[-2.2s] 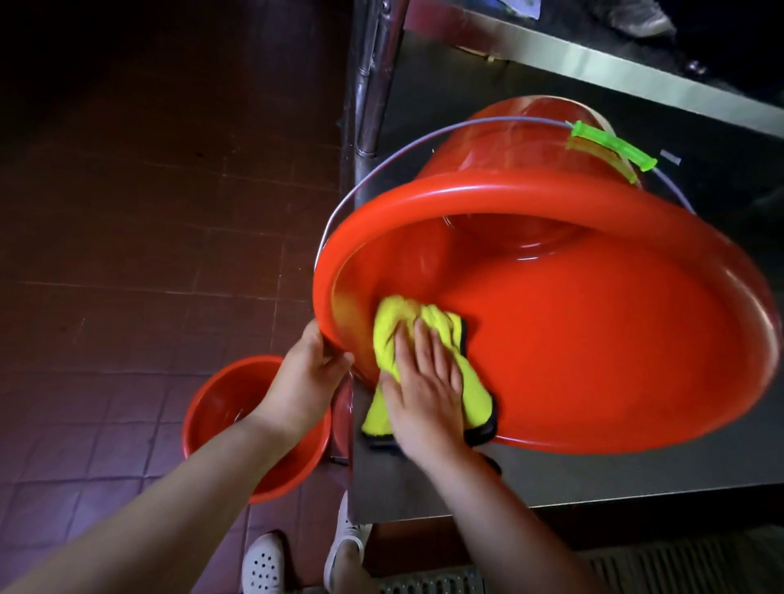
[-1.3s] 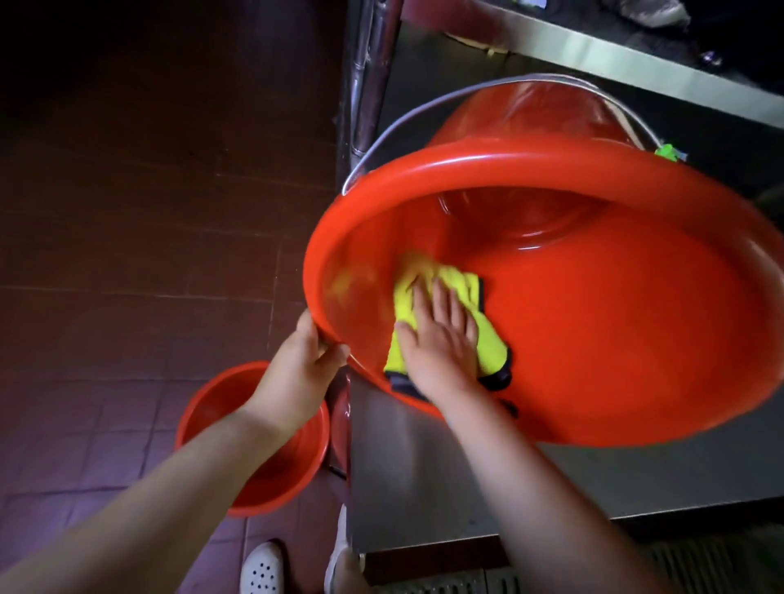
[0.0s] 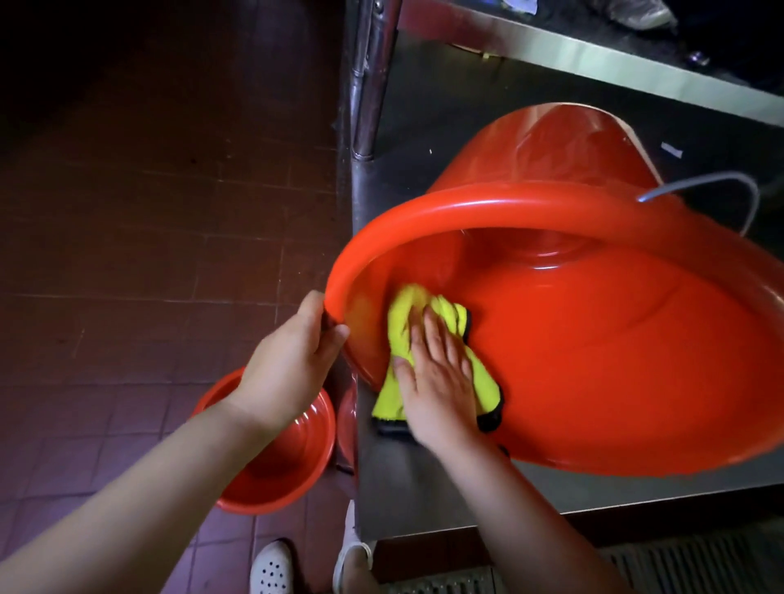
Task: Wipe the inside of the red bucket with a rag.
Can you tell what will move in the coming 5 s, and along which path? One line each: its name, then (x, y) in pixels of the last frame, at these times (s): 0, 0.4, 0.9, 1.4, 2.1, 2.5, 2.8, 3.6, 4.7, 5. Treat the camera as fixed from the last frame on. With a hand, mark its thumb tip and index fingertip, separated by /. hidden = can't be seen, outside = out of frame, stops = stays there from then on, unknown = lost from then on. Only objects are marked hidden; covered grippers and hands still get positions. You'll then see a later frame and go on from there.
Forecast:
red bucket with wire handle: (554, 294) (525, 263) (538, 280) (551, 279) (563, 305) (535, 294) (552, 306) (611, 322) (651, 211) (628, 181)
yellow rag with dark trim: (435, 361) (481, 284) (406, 363) (485, 291) (449, 350) (483, 298) (437, 347) (506, 327) (547, 218) (482, 243)
left hand: (347, 324)/(333, 322) (319, 290)/(311, 278) (341, 353)/(343, 337) (349, 320)/(344, 302) (352, 357)/(362, 339) (325, 333)/(323, 307) (336, 354)/(345, 336) (360, 285)/(359, 296) (417, 141)/(401, 128) (392, 133)/(386, 110)
right hand: (396, 359)/(413, 317) (438, 271)/(455, 243) (366, 360)/(389, 311) (448, 277)/(469, 248) (406, 340)/(427, 301) (437, 286)/(455, 256) (393, 333)/(418, 294) (463, 308)/(470, 278) (497, 219)/(511, 180) (443, 259)/(425, 229)

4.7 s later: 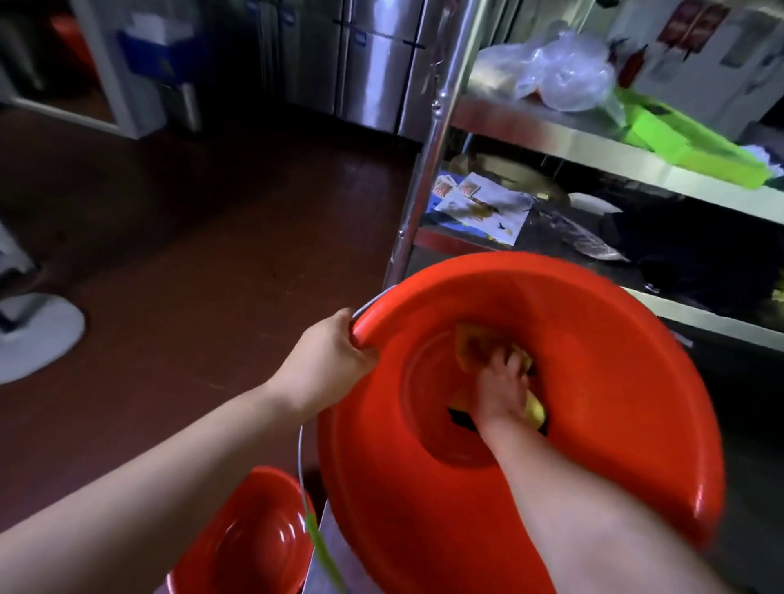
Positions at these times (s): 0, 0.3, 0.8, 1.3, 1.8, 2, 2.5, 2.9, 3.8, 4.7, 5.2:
red bucket with wire handle: (517, 423) (503, 397) (483, 403) (470, 414) (470, 412) (472, 419) (479, 434) (477, 437) (484, 448) (490, 414) (473, 425)
yellow rag with dark trim: (505, 394) (451, 404) (501, 386) (470, 434) (473, 432) (467, 437) (522, 386) (472, 437) (491, 278) (511, 270) (536, 287)
left hand: (370, 348)/(361, 340) (360, 339)/(360, 324) (353, 334)/(357, 323) (345, 337)/(345, 327) (350, 334)/(350, 321) (351, 337)/(351, 324) (368, 341)/(371, 330) (364, 344)/(371, 320) (381, 336)/(373, 321) (381, 329)/(388, 316) (412, 301)/(398, 285)
right hand: (463, 388)/(480, 358) (417, 412)/(408, 383) (483, 371)/(475, 350) (435, 409)/(429, 392) (455, 415)/(452, 395) (422, 420)/(416, 399) (510, 373)/(503, 353) (474, 441)/(490, 422) (460, 294)/(480, 238) (493, 295)/(506, 237) (517, 303)/(548, 249)

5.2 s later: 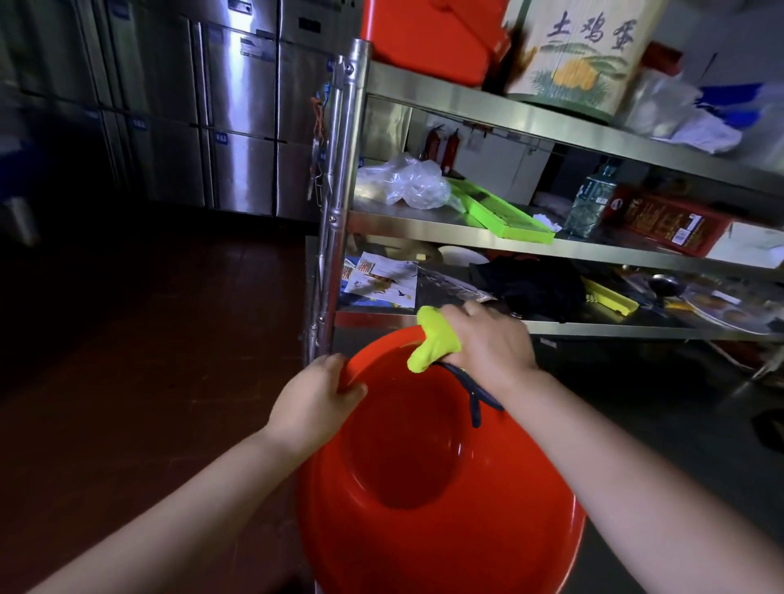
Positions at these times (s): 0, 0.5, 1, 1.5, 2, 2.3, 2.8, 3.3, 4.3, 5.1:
red bucket with wire handle: (435, 465) (425, 469) (451, 484) (455, 485) (443, 482) (455, 490) (422, 473) (435, 488) (439, 500) (439, 492)
yellow rag with dark trim: (446, 345) (429, 340) (445, 350) (428, 352) (472, 350) (432, 346) (508, 385) (458, 349) (429, 347) (471, 361)
left hand: (362, 383)/(346, 373) (344, 383)/(338, 382) (370, 384)/(358, 374) (371, 393)/(361, 393) (388, 375)/(374, 370) (399, 377)/(387, 368) (339, 395)/(328, 400) (379, 380)/(375, 362) (392, 378)/(381, 358) (373, 381)/(370, 347)
right hand: (437, 361)/(445, 316) (423, 358)/(428, 315) (433, 364)/(436, 322) (432, 371)/(422, 328) (468, 375)/(469, 325) (437, 378)/(422, 323) (498, 396)/(531, 365) (446, 374)/(446, 324) (419, 376)/(410, 327) (457, 372)/(471, 329)

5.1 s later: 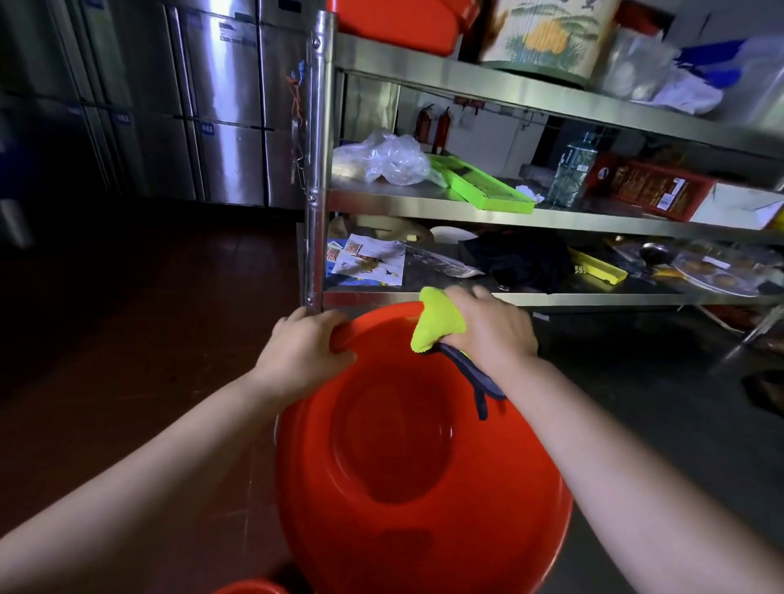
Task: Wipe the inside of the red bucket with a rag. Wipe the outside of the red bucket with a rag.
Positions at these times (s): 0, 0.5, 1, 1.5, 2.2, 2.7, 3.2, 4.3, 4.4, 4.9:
red bucket with wire handle: (419, 451) (411, 451) (402, 443) (408, 446) (370, 414) (390, 402) (375, 403) (444, 434) (450, 448) (471, 511)
yellow rag with dark trim: (448, 328) (426, 320) (467, 339) (428, 310) (482, 406) (451, 433) (444, 426) (615, 446) (621, 438) (537, 469)
left hand: (351, 349)/(348, 318) (361, 339)/(362, 315) (340, 349)/(344, 322) (348, 343)/(353, 318) (291, 339)/(289, 322) (306, 360)/(305, 354) (467, 408)/(456, 380) (477, 493)/(436, 470) (485, 461)/(440, 431) (435, 381)/(427, 396)
right hand: (435, 339)/(448, 297) (416, 336)/(427, 294) (453, 348)/(474, 307) (431, 335)/(413, 280) (489, 422)/(482, 365) (457, 430)/(447, 384) (454, 421)/(460, 360) (634, 389)/(635, 392) (644, 384)/(647, 392) (487, 423)/(496, 397)

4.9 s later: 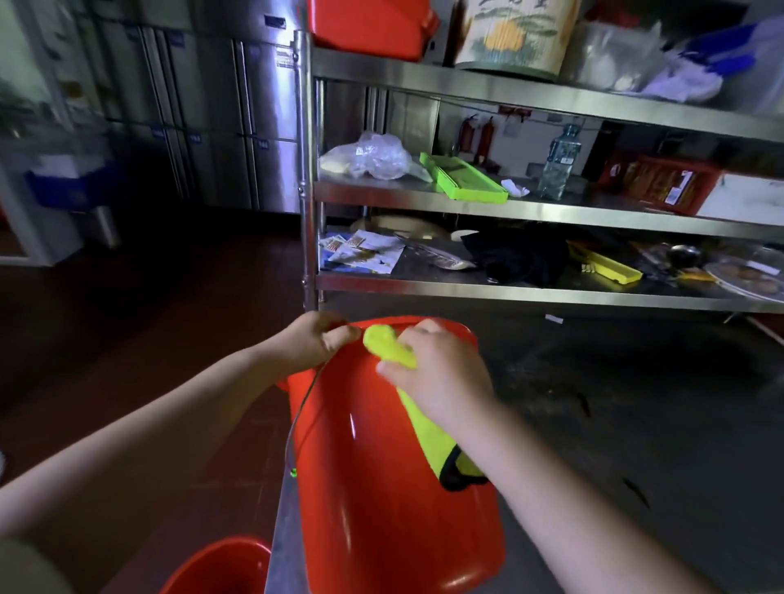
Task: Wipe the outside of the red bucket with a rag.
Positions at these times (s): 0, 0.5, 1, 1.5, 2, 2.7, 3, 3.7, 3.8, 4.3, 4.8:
red bucket with wire handle: (390, 456) (373, 440) (366, 431) (374, 438) (371, 435) (377, 441) (370, 437) (347, 428) (351, 431) (365, 435) (356, 428)
yellow rag with dark trim: (424, 407) (381, 362) (400, 449) (396, 405) (394, 420) (387, 361) (371, 374) (336, 495) (338, 477) (363, 353) (368, 463)
left hand: (357, 333)/(350, 345) (328, 312)/(337, 321) (346, 325)/(346, 321) (351, 318)/(361, 328) (328, 330)/(330, 343) (342, 310)/(345, 312) (325, 312)/(330, 321) (324, 306)/(326, 303) (324, 306)/(325, 303) (311, 314)/(318, 314) (305, 316)/(317, 323)
right hand: (378, 361)/(400, 345) (332, 383)/(330, 334) (379, 510)/(347, 476) (367, 429)/(351, 408) (372, 451)/(351, 427) (357, 370)/(344, 349) (336, 390)/(326, 368) (313, 555)/(281, 519) (313, 521)/(287, 493) (337, 356)/(323, 338) (361, 497)/(330, 481)

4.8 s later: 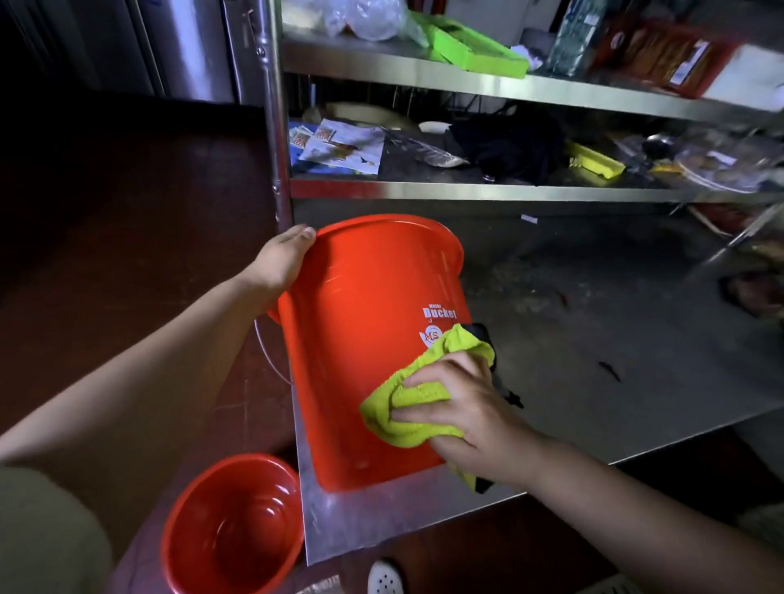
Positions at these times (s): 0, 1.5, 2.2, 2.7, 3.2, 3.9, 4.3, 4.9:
red bucket with wire handle: (380, 350) (382, 362) (370, 357) (408, 355) (410, 349) (406, 346) (384, 355) (385, 359)
yellow rag with dark trim: (431, 392) (414, 271) (419, 408) (431, 263) (466, 385) (432, 256) (439, 396) (427, 314)
left hand: (312, 230)/(325, 238) (328, 231)/(334, 246) (300, 238)/(318, 229) (369, 220)/(368, 225) (372, 224)/(377, 239) (340, 218)/(347, 235) (309, 229)/(311, 252) (387, 206)/(375, 215)
right hand: (431, 426)/(391, 414) (408, 272)/(383, 249) (425, 450)/(376, 428) (421, 258)/(397, 238) (475, 420)/(427, 401) (423, 247)/(401, 226) (454, 430)/(404, 413) (424, 320)/(394, 293)

